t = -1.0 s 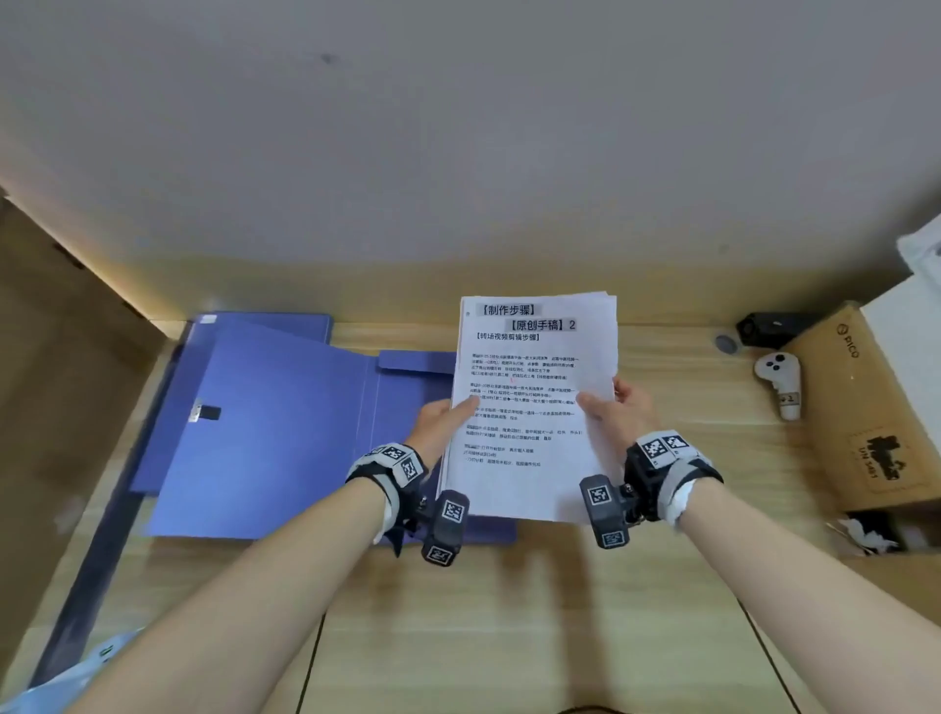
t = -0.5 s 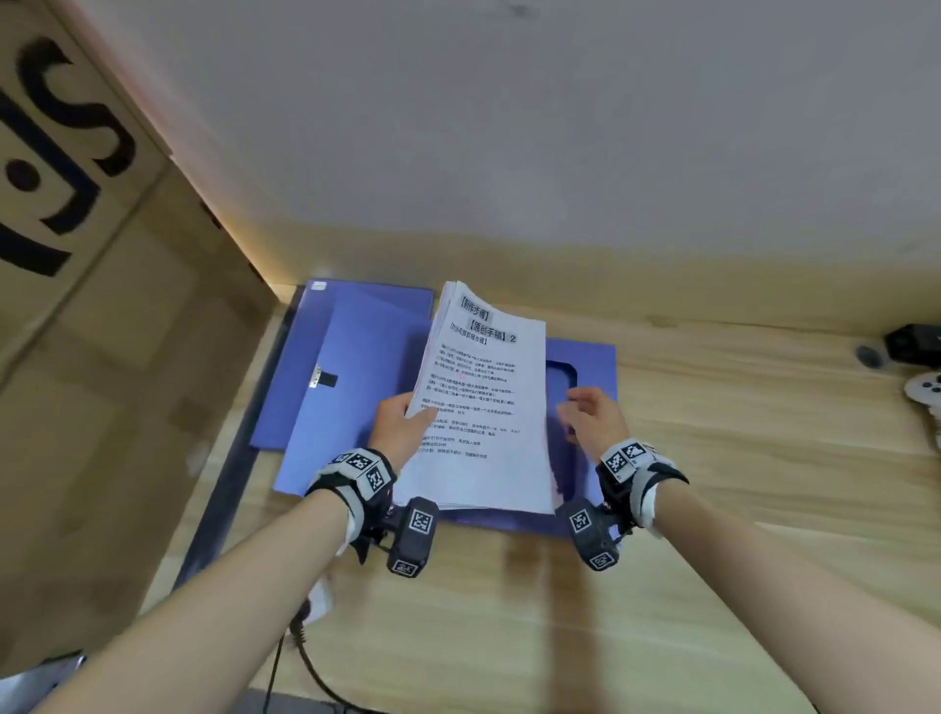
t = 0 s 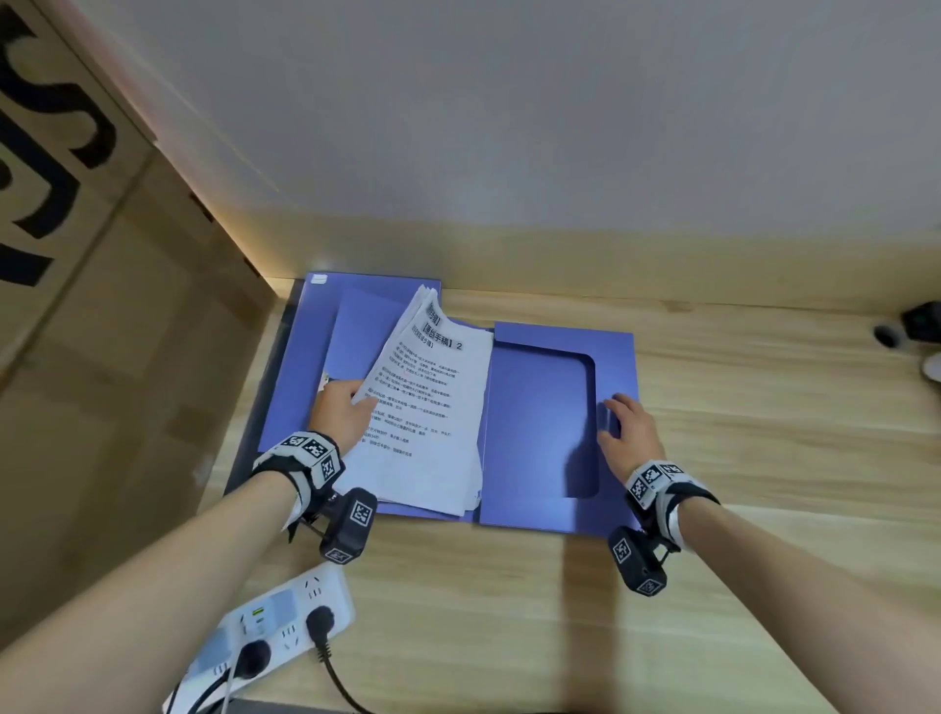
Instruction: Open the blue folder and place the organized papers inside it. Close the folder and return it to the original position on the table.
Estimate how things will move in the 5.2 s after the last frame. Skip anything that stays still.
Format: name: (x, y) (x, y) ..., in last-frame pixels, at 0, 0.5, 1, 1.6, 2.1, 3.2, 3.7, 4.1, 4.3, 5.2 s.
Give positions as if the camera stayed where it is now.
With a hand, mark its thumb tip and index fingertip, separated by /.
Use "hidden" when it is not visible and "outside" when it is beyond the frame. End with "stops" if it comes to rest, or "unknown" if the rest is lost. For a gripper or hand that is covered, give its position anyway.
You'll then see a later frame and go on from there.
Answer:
stack of printed white papers: (423, 409) (507, 416) (533, 417) (528, 418) (549, 421) (547, 422) (547, 422) (547, 422) (547, 422) hidden
blue box folder: (497, 420) (497, 420) (497, 420) (497, 420) (497, 420) (497, 420) (476, 422) (490, 427) (499, 434) (570, 428)
left hand: (373, 397)/(382, 398) (456, 419)/(465, 422) (494, 428)/(503, 421) (477, 412)/(481, 406) (521, 420)/(526, 412) (483, 419)/(477, 396) (353, 432)/(320, 406) (407, 416)/(416, 371) (494, 412)/(494, 365) (518, 423)/(491, 417)
right hand: (605, 434)/(607, 403) (606, 435)/(607, 404) (604, 445)/(599, 410) (598, 444)/(596, 420) (601, 446)/(608, 403) (597, 443)/(606, 405) (606, 481)/(615, 444) (613, 477)/(615, 453) (620, 474)/(617, 451) (652, 447)/(664, 479)

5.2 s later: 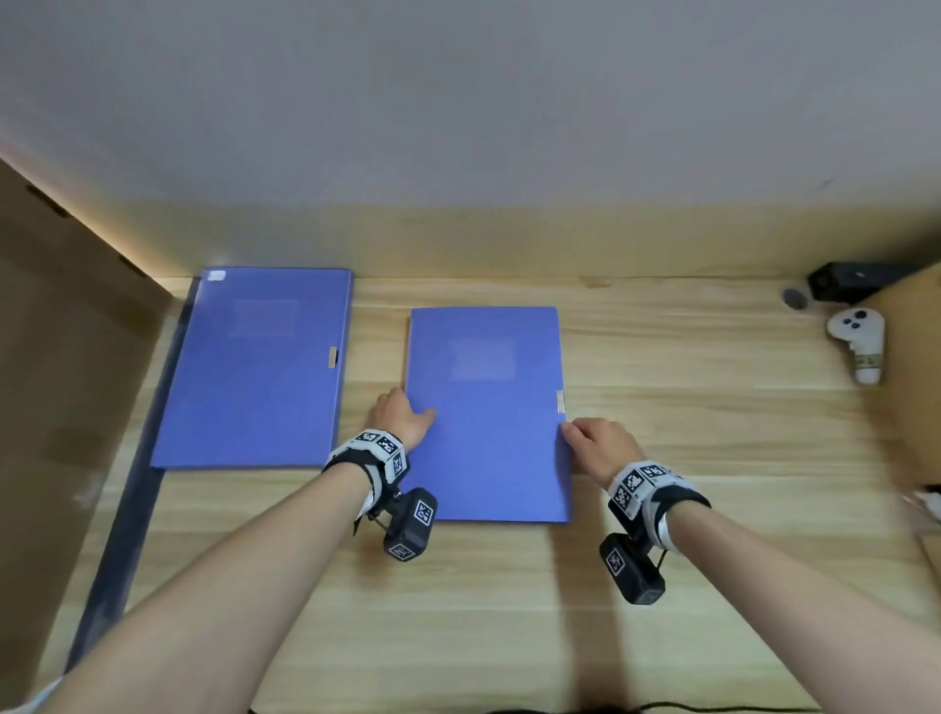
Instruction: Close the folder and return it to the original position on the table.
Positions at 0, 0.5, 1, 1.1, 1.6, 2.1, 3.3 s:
blue box folder: (487, 412) (491, 408) (471, 391) (443, 376) (234, 339) (220, 352) (219, 365)
left hand: (433, 412)/(409, 408) (437, 412)/(412, 404) (420, 387)/(386, 393) (393, 369)/(364, 369) (212, 329)/(207, 334) (199, 346)/(190, 350) (338, 333)/(330, 305)
right hand: (565, 425)/(578, 456) (560, 413)/(565, 420) (546, 394)/(542, 397) (521, 376)/(518, 379) (348, 336)/(349, 350) (316, 353)/(318, 346) (515, 335)/(513, 325)

